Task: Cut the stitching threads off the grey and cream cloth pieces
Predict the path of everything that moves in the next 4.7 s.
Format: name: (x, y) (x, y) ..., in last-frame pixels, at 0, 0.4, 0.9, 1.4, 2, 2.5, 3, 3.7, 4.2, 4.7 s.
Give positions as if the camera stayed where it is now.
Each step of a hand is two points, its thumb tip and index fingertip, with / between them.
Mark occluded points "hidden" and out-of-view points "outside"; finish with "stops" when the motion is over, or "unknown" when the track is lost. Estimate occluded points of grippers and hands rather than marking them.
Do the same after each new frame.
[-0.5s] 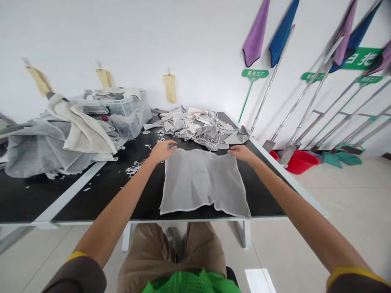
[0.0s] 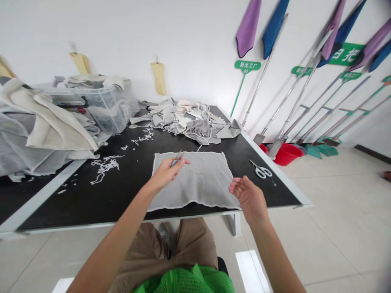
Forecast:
small blue thread snips: (177, 160) (215, 217) (214, 222) (204, 217) (225, 207) (243, 207) (246, 212) (248, 212) (248, 213) (248, 215)
left hand: (185, 159)/(189, 163) (234, 228)/(233, 222) (229, 223)/(227, 241) (220, 220)/(219, 233) (232, 207)/(235, 204) (244, 209)/(244, 203) (248, 216)/(247, 207) (246, 218)/(246, 208) (244, 218)/(247, 210) (241, 218)/(247, 211)
right hand: (242, 176)/(234, 179) (233, 193)/(220, 183) unknown

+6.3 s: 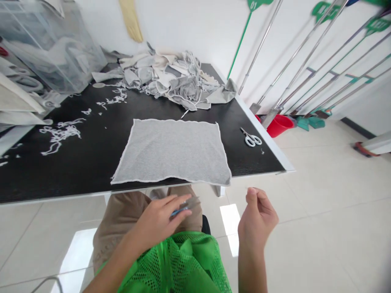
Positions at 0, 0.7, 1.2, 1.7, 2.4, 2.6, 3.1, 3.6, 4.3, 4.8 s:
grey cloth with white stitched edges: (174, 151) (174, 151) (174, 151) (174, 151) (174, 151) (174, 151) (174, 151) (180, 149) stops
small blue thread snips: (183, 208) (112, 227) (100, 235) (87, 243) (72, 256) (67, 264) (53, 268) (50, 253) (81, 170) (86, 165)
left hand: (187, 212)/(191, 196) (110, 240)/(118, 218) unknown
right hand: (250, 189)/(247, 193) (44, 102)/(59, 109) (49, 124)/(45, 127) (14, 113)/(21, 116) (95, 182)/(93, 178) (101, 173)/(91, 172) (92, 177)/(92, 183) (103, 162)/(108, 167) (106, 157)/(111, 159) (105, 155)/(111, 158)

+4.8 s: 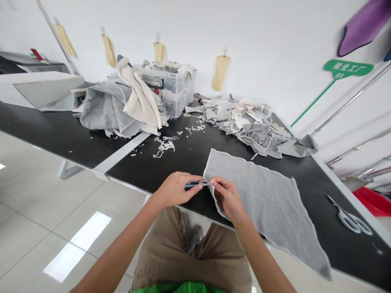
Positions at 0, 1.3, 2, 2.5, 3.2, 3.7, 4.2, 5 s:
grey cloth with white stitched edges: (263, 198) (268, 197) (267, 194) (267, 194) (267, 194) (267, 195) (268, 194) (250, 191)
small blue thread snips: (195, 184) (205, 182) (203, 179) (206, 179) (207, 178) (210, 181) (211, 182) (188, 183)
left hand: (201, 186)/(205, 180) (210, 186)/(213, 181) (207, 184)/(209, 180) (210, 184)/(212, 179) (212, 183)/(214, 179) (215, 186)/(216, 181) (215, 186)/(212, 185) (193, 187)/(195, 183)
right hand: (212, 182)/(211, 185) (217, 183)/(217, 185) (219, 184)/(219, 188) (220, 184)/(222, 187) (222, 183)/(223, 187) (221, 184)/(222, 187) (221, 184)/(222, 187) (222, 183)/(223, 184)

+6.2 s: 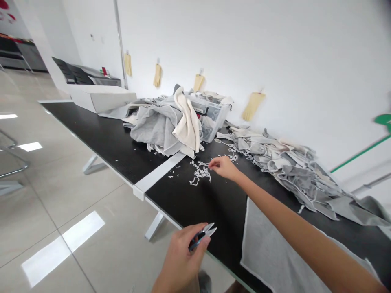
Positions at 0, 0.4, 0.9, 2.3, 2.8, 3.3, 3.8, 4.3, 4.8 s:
grey cloth with white stitched edges: (293, 254) (293, 254) (293, 254) (293, 254) (293, 254) (293, 254) (293, 273) (293, 272) (298, 273)
small blue thread snips: (201, 236) (203, 238) (204, 242) (237, 217) (241, 220) outside outside outside outside
left hand: (206, 238)/(209, 226) (208, 240)/(211, 227) (211, 245)/(213, 233) (253, 222)/(239, 210) (255, 225)/(243, 214) outside outside outside outside
right hand: (213, 168)/(208, 169) (210, 163)/(205, 164) (269, 172)/(264, 171) (342, 266)/(326, 249) (381, 269)/(374, 262) outside outside outside outside

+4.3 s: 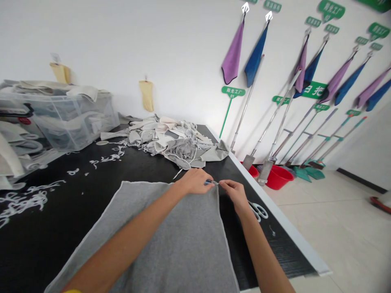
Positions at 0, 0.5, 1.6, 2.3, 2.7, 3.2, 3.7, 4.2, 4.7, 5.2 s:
grey cloth with white stitched edges: (164, 238) (163, 237) (164, 226) stops
small blue thread snips: (211, 182) (213, 183) (212, 183) (144, 195) (30, 267) outside outside (7, 280) (18, 274) (25, 272)
left hand: (215, 185)/(214, 181) (217, 186)/(216, 183) (214, 185)/(210, 184) (147, 201)/(155, 192) (37, 261)/(61, 241) outside/(24, 256) outside/(21, 258) (3, 285)/(31, 256) (18, 278)/(38, 253) (26, 274)/(45, 249)
right hand: (220, 182)/(219, 184) (220, 181)/(220, 183) (221, 180)/(221, 182) (221, 183)/(222, 184) (173, 166)/(178, 168) (36, 181)/(39, 184) outside/(7, 176) (110, 174)/(109, 172) (111, 179)/(115, 182) (113, 182)/(115, 182)

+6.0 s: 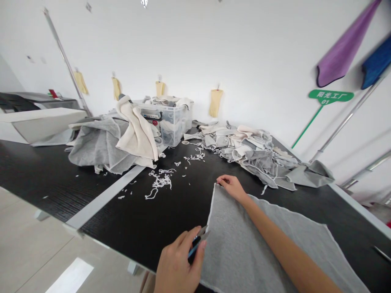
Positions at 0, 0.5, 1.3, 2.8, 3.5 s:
small blue thread snips: (197, 242) (196, 242) (197, 244) (187, 240) (186, 239)
left hand: (202, 243)/(201, 229) (201, 245)/(201, 231) (203, 247)/(202, 233) (192, 241)/(196, 230) (190, 239)/(195, 229)
right hand: (219, 180)/(217, 182) (252, 186)/(246, 182) (333, 228)/(328, 227) outside (204, 260)/(199, 265)

